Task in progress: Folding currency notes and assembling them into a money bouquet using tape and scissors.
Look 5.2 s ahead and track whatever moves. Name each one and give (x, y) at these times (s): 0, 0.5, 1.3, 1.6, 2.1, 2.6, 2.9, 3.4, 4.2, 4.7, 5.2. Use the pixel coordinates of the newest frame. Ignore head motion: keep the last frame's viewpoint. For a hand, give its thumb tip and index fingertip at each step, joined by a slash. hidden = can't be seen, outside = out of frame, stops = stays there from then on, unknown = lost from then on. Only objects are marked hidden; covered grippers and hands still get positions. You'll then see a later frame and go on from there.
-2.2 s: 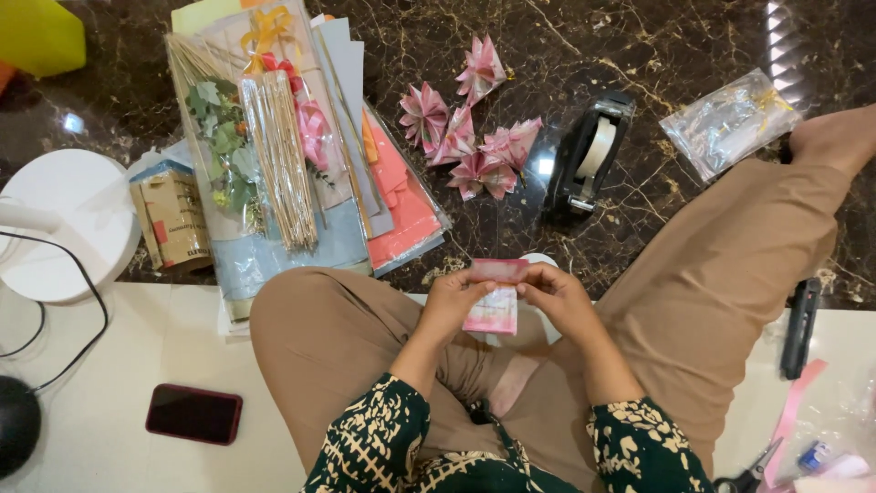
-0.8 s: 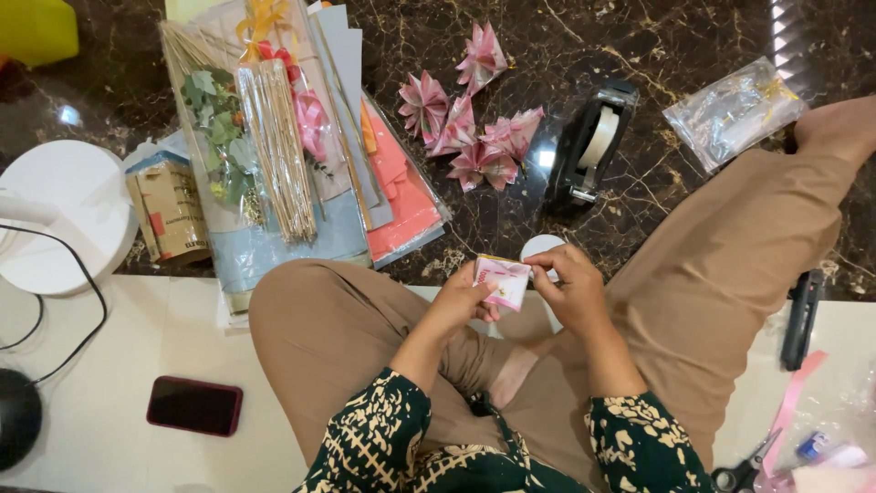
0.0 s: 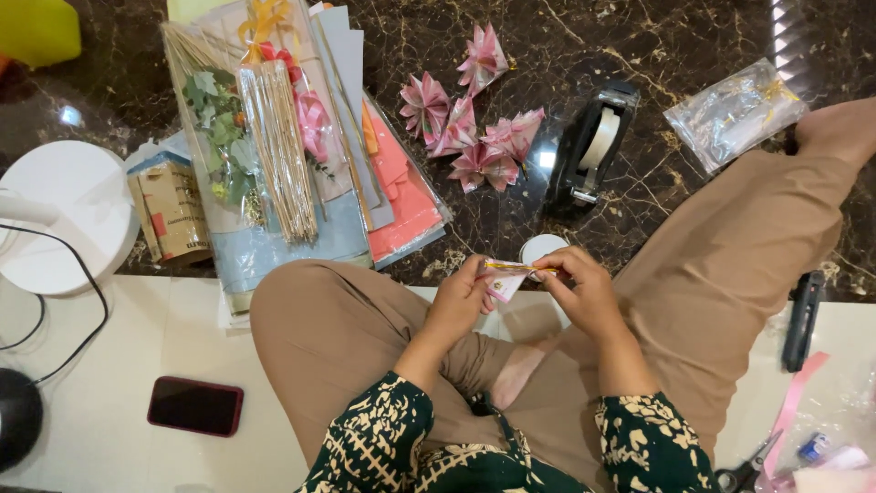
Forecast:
stack of pink banknotes: (504, 281) (504, 281) (506, 282) (508, 281) (503, 288) (507, 287) (499, 278) (502, 279) (500, 257) stops
left hand: (490, 278)/(497, 265) (487, 280)/(489, 261) (494, 281)/(501, 269) (496, 280)/(503, 268) (493, 291)/(496, 280) (495, 286)/(502, 272) (485, 279)/(490, 260) (492, 284)/(493, 265) (490, 266)/(483, 236) (493, 278)/(483, 253) (492, 274)/(476, 257)
right hand: (539, 274)/(537, 267) (541, 272)/(533, 265) (536, 276)/(533, 267) (535, 271)/(534, 266) (507, 276)/(502, 263) (526, 269)/(511, 262) (534, 268)/(523, 261) (533, 267)/(532, 263) (535, 266)/(536, 256) (531, 267)/(534, 257) (529, 262)/(527, 258)

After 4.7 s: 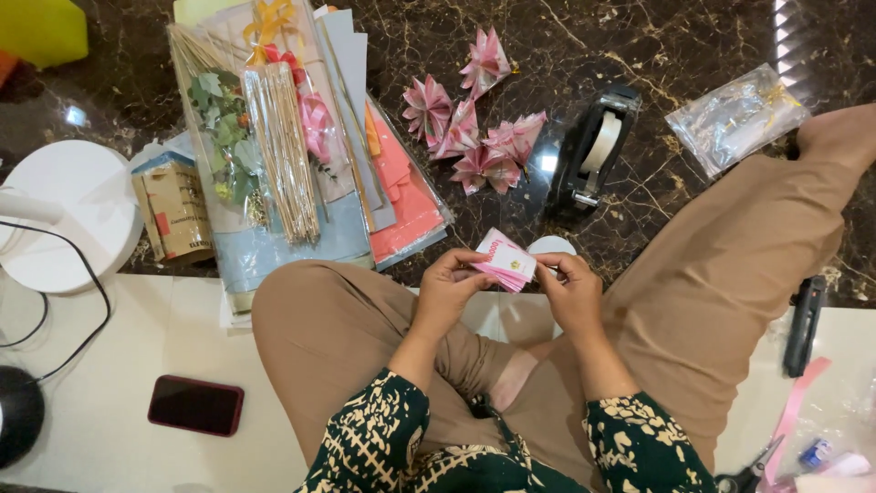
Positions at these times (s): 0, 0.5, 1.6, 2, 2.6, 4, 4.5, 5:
left hand: (494, 280)/(484, 255) (493, 276)/(477, 259) (494, 276)/(489, 269) (504, 285)/(516, 288) (481, 274)/(500, 267) (480, 275)/(497, 264) (479, 276)/(494, 264) (488, 280)/(504, 272)
right hand: (532, 269)/(535, 259) (530, 265)/(528, 260) (516, 278)/(519, 275) (511, 276)/(515, 276) (525, 273)/(520, 244) (509, 293)/(521, 239) (516, 278)/(513, 262) (530, 288)/(532, 274)

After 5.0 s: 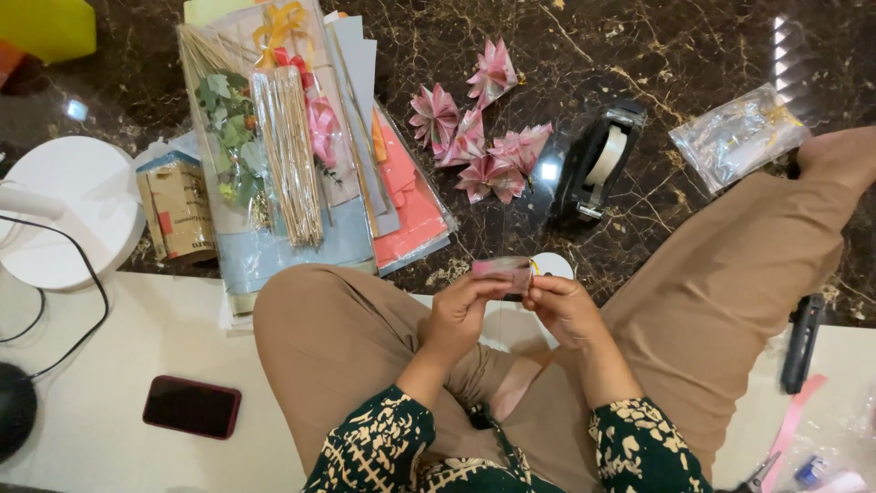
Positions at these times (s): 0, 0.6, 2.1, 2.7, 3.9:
stack of pink banknotes: (501, 275) (483, 261) (487, 261) (490, 267) (517, 288)
gold twist tie: (532, 268) (506, 253) (515, 260) (522, 273) hidden
left hand: (494, 286)/(510, 279) (484, 277)/(485, 257) (490, 276)/(489, 261) (490, 279)/(497, 270) (503, 292)/(522, 299)
right hand: (533, 294)/(536, 281) (518, 278)/(516, 266) (527, 272)/(525, 278) (526, 285)/(518, 287) (536, 288)/(529, 292)

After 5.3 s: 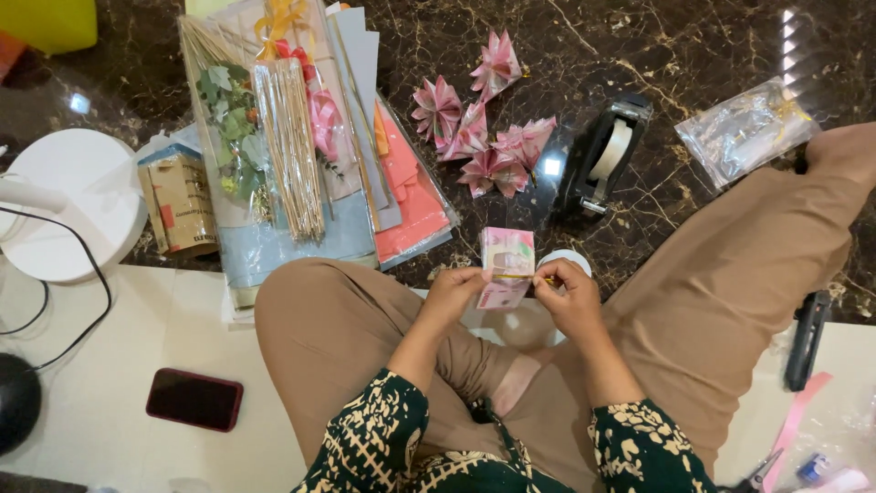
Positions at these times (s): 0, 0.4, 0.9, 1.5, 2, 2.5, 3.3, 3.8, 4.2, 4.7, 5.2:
stack of pink banknotes: (506, 268) (492, 269) (485, 272) (486, 280) (489, 279) (506, 274) (507, 266) (501, 279) (509, 283) (497, 279) (506, 279)
left hand: (489, 277)/(493, 279) (515, 282)/(505, 292) (506, 278)/(498, 283) (501, 279)/(494, 279) (506, 280)/(499, 280) (516, 295)/(512, 291) (494, 273)/(490, 266) (492, 288)/(495, 265) (503, 290)/(510, 269) (500, 283)/(497, 264) (506, 286)/(505, 274)

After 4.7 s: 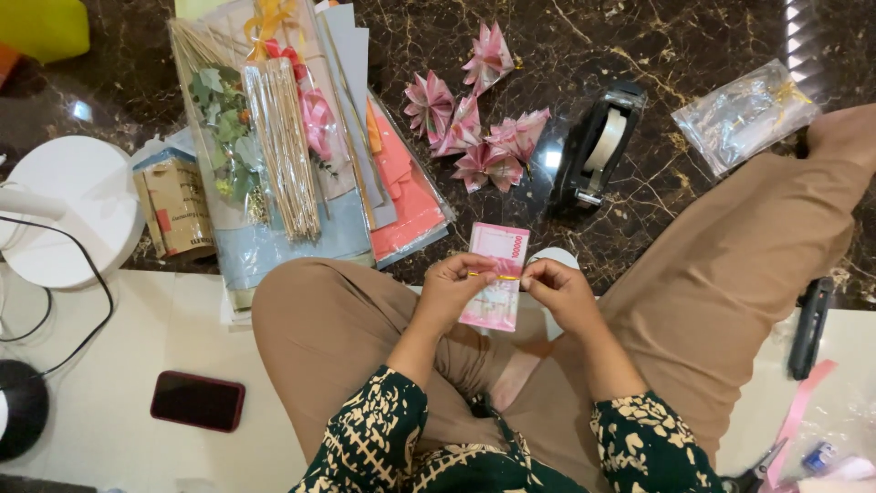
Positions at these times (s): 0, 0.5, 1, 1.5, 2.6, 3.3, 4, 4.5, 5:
stack of pink banknotes: (494, 277) (503, 276) (486, 263) (496, 268) (484, 277) (488, 277) (486, 278) (475, 269) (482, 278)
gold twist tie: (505, 277) (510, 280) (498, 266) (506, 271) (502, 276) (507, 280) (507, 279) (486, 268) (495, 277)
left hand: (496, 281)/(493, 262) (502, 284)/(501, 272) (492, 271)/(487, 253) (501, 276)/(497, 259) (507, 282)/(500, 279) (503, 285)/(499, 282) (506, 284)/(502, 278) (486, 272)/(486, 273) (488, 279)/(493, 276)
right hand: (518, 285)/(519, 278) (528, 279)/(524, 282) (523, 269)/(522, 254) (522, 274)/(518, 270) (517, 280)/(518, 276) (523, 277)/(513, 276) (528, 276)/(521, 279) (700, 259)/(700, 245) (760, 394)/(786, 388)

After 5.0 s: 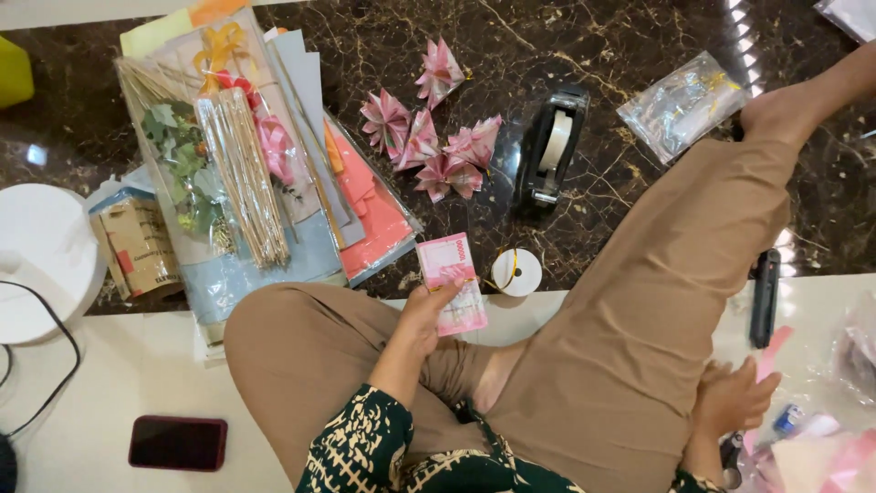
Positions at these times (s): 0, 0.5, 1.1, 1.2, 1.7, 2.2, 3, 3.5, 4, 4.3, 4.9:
stack of pink banknotes: (452, 283) (451, 282) (443, 284) (441, 284) (423, 291) (421, 288) (427, 294) (427, 294) (427, 292) (426, 291) (427, 282)
gold twist tie: (464, 281) (460, 281) (453, 282) (451, 282) (427, 291) (432, 286) (440, 292) (440, 291) (439, 290) (438, 289) (436, 279)
black-handled scissors: (731, 453) (739, 446) (719, 447) (712, 440) (700, 421) (520, 366) (471, 301) (469, 302) (470, 304) (471, 304) (480, 262)
left hand: (457, 283)/(462, 280) (454, 284)/(467, 271) (450, 289)/(454, 278) (448, 288)/(455, 275) (429, 295)/(440, 285) (424, 290)/(436, 276) (435, 294)/(442, 282) (435, 292)/(442, 282) (434, 292)/(438, 282) (434, 289)/(438, 279) (421, 273)/(429, 273)
right hand: (724, 367)/(747, 359) (723, 444)/(733, 436) (710, 454)/(727, 448) (697, 444)/(726, 441) (698, 451)/(699, 440) (557, 373)/(509, 373) (491, 313)/(466, 318) (486, 319)/(466, 319) (482, 321)/(476, 328) (477, 322)/(485, 336) (489, 293)/(506, 255)

